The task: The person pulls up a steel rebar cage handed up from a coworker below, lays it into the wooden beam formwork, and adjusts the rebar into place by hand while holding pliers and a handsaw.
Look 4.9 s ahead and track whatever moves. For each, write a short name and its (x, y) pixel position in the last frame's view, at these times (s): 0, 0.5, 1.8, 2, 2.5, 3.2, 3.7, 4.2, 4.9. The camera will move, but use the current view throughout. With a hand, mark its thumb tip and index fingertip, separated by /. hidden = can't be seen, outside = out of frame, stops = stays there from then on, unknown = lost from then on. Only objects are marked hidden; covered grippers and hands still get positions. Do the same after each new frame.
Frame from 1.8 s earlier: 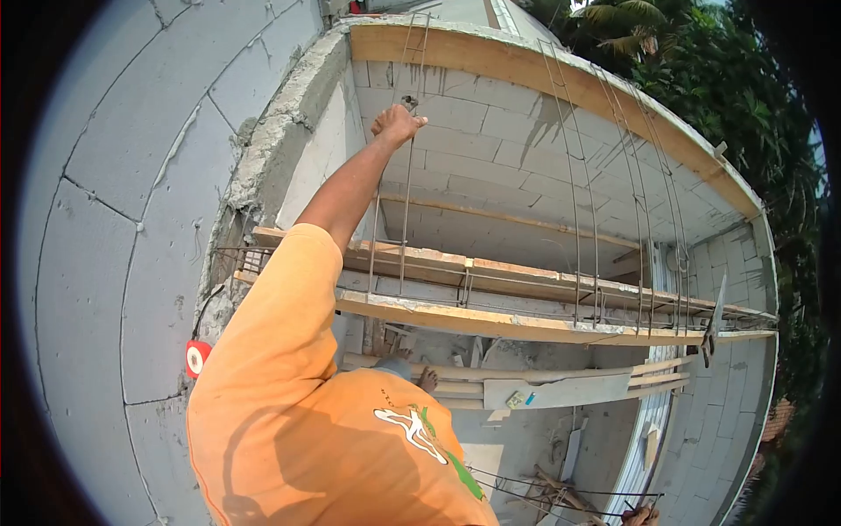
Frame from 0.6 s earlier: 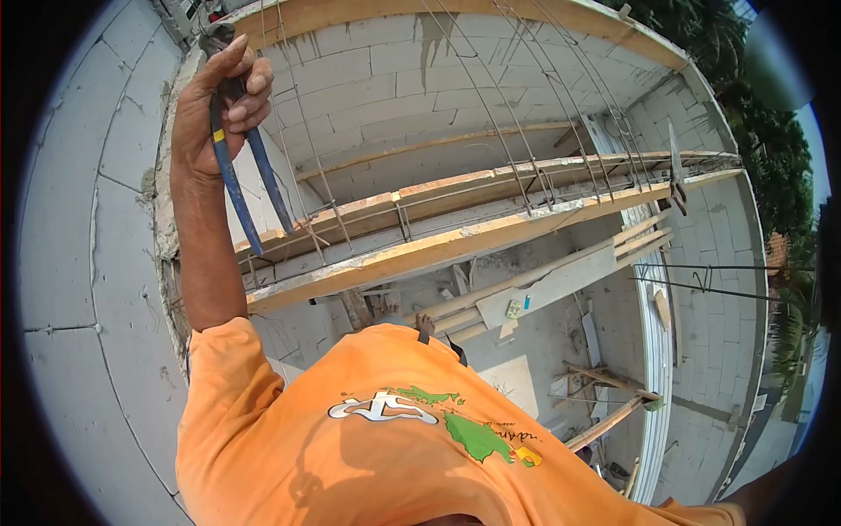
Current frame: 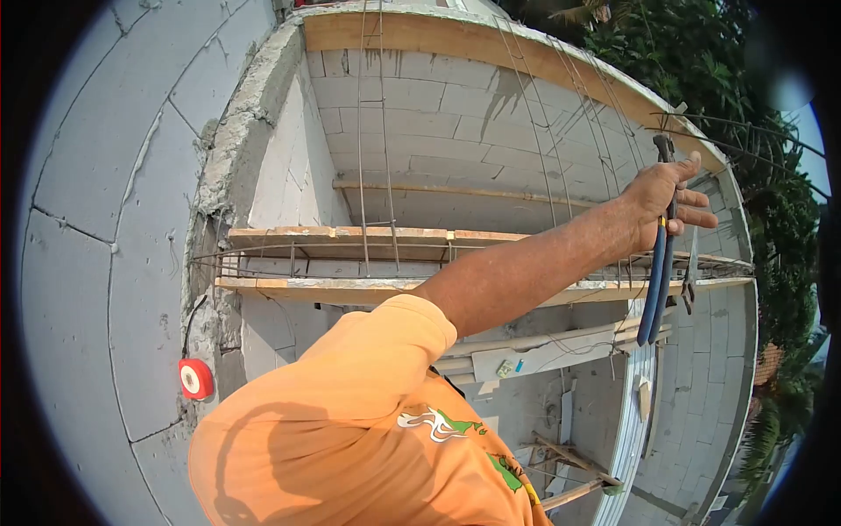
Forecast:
blue-handled pliers: (664, 230) (620, 183) (453, 56) (462, 74) (442, 99) (431, 118) (428, 117) (426, 118) (416, 94)
steel rebar cage: (742, 142) (679, 177) (497, 165) (505, 154) (484, 141) (472, 156) (468, 154) (465, 151) (462, 148)
left hand: (687, 148)/(688, 179) (623, 114)/(623, 117) (505, 42)/(492, 45) (500, 52)/(487, 59) (470, 72)/(464, 82) (458, 95)/(459, 99) (450, 96)/(453, 93) (448, 96)/(452, 93) (441, 69)/(443, 69)
right hand: (687, 458)/(686, 446) (747, 472)/(752, 450) (492, 289)/(499, 278) (496, 274)/(504, 263) (486, 256)/(492, 247) (473, 260)/(466, 254) (472, 262)/(461, 258) (468, 261)/(458, 264) (488, 281)/(482, 279)

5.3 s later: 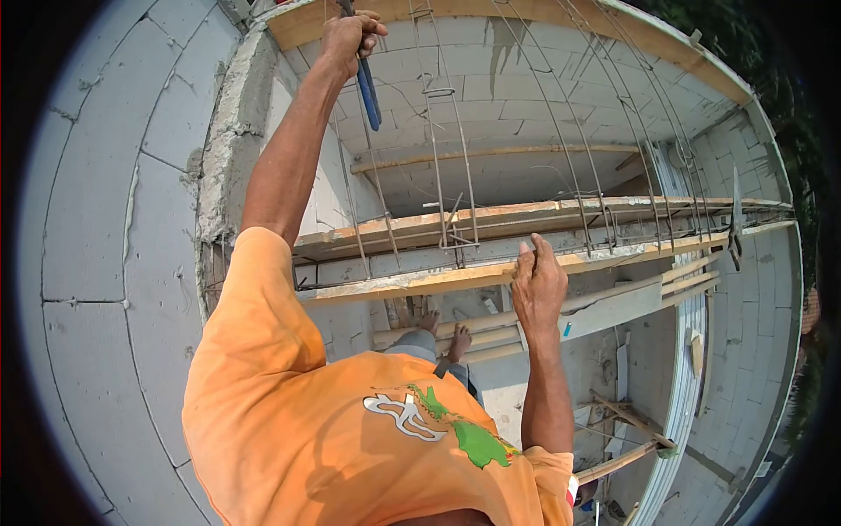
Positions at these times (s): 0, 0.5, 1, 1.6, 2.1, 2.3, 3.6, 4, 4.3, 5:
blue-handled pliers: (361, 60) (366, 70) (356, 85) (317, 92) (265, 96) (241, 108) (161, 181) (169, 185) (171, 187) (175, 193)
steel rebar cage: (444, 116) (448, 116) (447, 117) (450, 115) (449, 118) (450, 114) (452, 99) (432, 114) (429, 118) (423, 97)
left hand: (374, 19)/(377, 13) (364, 23)/(366, 16) (345, 45)/(347, 40) (291, 55)/(292, 53) (230, 59)/(230, 56) (206, 76)/(205, 71) (116, 171)/(112, 166) (124, 172)/(121, 167) unknown
right hand: (521, 245)/(532, 233) (444, 241)/(484, 210) (448, 243)/(484, 216) (449, 242)/(491, 213) (486, 217)/(495, 211) (482, 218)/(491, 209) (480, 186)/(477, 195) (442, 223)/(459, 204) (440, 245)/(480, 208) (437, 220)/(475, 193)

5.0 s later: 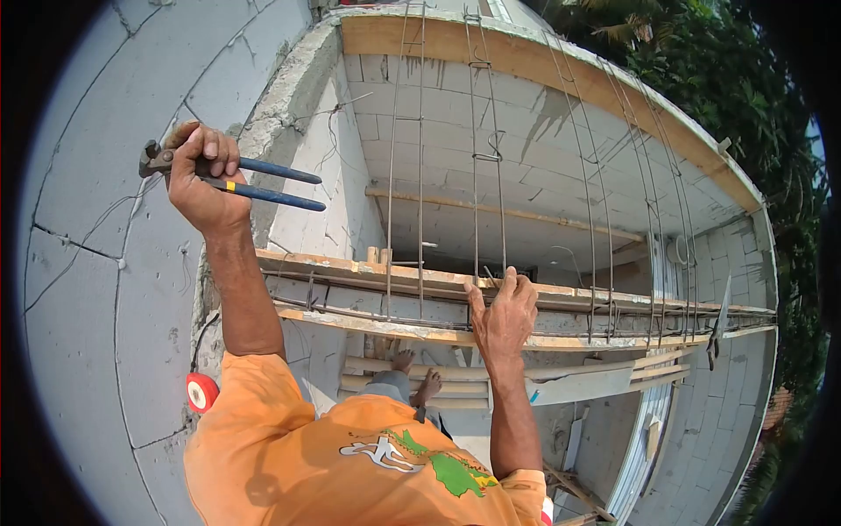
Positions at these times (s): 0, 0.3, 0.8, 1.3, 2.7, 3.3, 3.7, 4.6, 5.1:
blue-handled pliers: (230, 176) (220, 179) (304, 98) (485, 42) hidden hidden hidden (478, 24) (142, 153)
steel rebar cage: (488, 160) (486, 158) (535, 151) (561, 182) hidden hidden hidden (666, 228) (544, 161)
left hand: (194, 135)/(197, 123) (188, 130)/(193, 118) (307, 20)/(327, 19) outside unknown
right hand: (474, 285)/(514, 268) (471, 237)/(513, 217) (511, 266)/(551, 235) (524, 344)/(580, 314) unknown

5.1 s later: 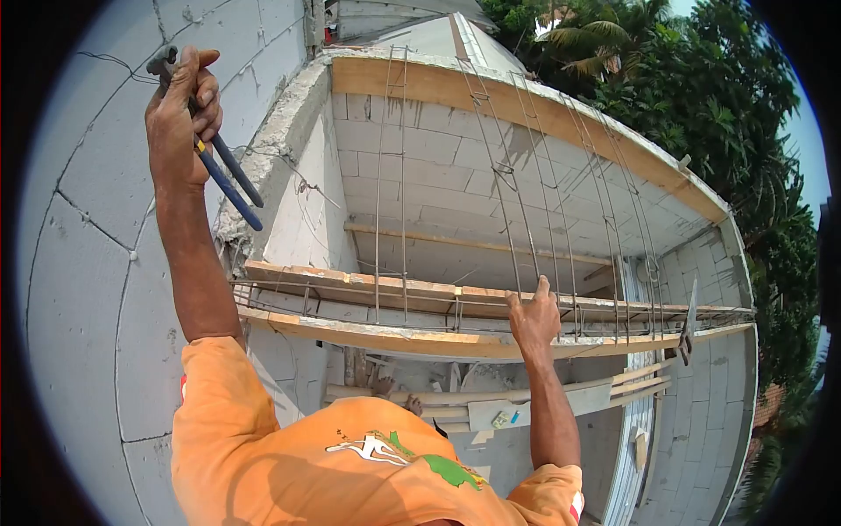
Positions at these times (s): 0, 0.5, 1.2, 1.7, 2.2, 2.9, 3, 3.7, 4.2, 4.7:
blue-handled pliers: (206, 142) (209, 202) (224, 228) (228, 234) (253, 208) (527, 294) (560, 320) (625, 464) (639, 382) (603, 346)
steel rebar cage: (506, 184) (478, 178) (467, 199) stops
left hand: (191, 51)/(218, 52) (184, 123)/(212, 120) (206, 163)/(229, 154) (205, 169)/(229, 159) (235, 114)/(270, 109) (568, 209)/(612, 240) (609, 256)/(637, 282) (608, 366)/(609, 345) (651, 402)/(646, 393) (626, 339)/(619, 359)
right hand: (512, 291)/(546, 273) (468, 261)/(506, 248) (477, 273)/(482, 265) (477, 273)/(482, 270) (506, 237)/(526, 203) (474, 354)/(482, 306) (516, 366)/(514, 332) (615, 460)/(613, 462) (623, 403)/(633, 393) (595, 391)/(597, 373)

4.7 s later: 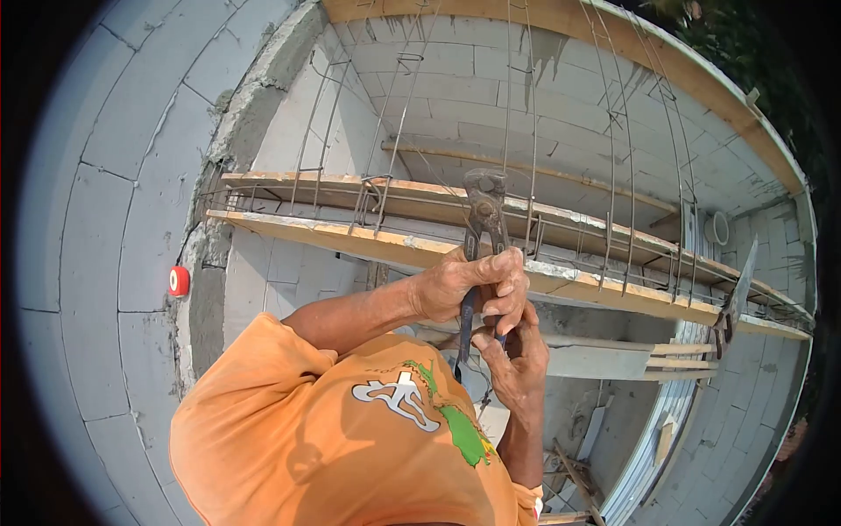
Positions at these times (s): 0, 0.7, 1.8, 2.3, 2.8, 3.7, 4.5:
blue-handled pliers: (484, 263) (229, 151) (361, 141) stops
handsaw: (737, 300) (741, 294) (757, 314) (753, 302) (710, 300) (432, 214) (422, 209)
left hand: (498, 253)/(497, 292) (244, 116)/(260, 124) (374, 132)/(375, 139) stops
right hand: (477, 338)/(497, 313) (712, 318)/(730, 318) (728, 330)/(745, 320) (713, 322)/(740, 312) (656, 328)/(691, 319) (361, 256)/(396, 233) (360, 249)/(388, 225)

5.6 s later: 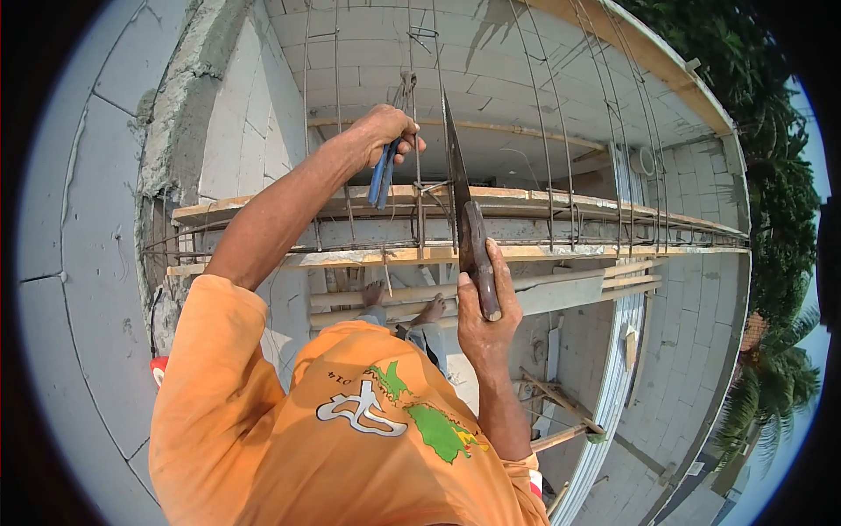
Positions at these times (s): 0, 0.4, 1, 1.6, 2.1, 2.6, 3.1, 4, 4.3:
blue-handled pliers: (392, 139) (392, 138) (392, 140) (364, 138) (366, 142) (337, 150) (257, 230) (135, 353) (76, 315)
steel rebar cage: (426, 79) (422, 77) (420, 72) (396, 74) (395, 81) (380, 85) (316, 118) stops
handsaw: (465, 217) (474, 257) (482, 217) (472, 219) (471, 259) (474, 260) (477, 261) (482, 271) (481, 269)
left hand: (412, 122)/(415, 130) (412, 121)/(415, 129) (414, 122)/(415, 129) (382, 116)/(382, 120) (383, 120)/(387, 124) (350, 121)/(356, 125) (264, 183)/(294, 176) (107, 310)/(125, 278) (51, 276)/(63, 249)
right hand: (472, 273)/(496, 239) (480, 341)/(505, 305) (489, 284)/(513, 246) (483, 292)/(504, 254) (479, 338)/(501, 303) (479, 340)/(503, 302) (490, 340)/(511, 298) (495, 340)/(512, 298) (501, 339)/(517, 296)

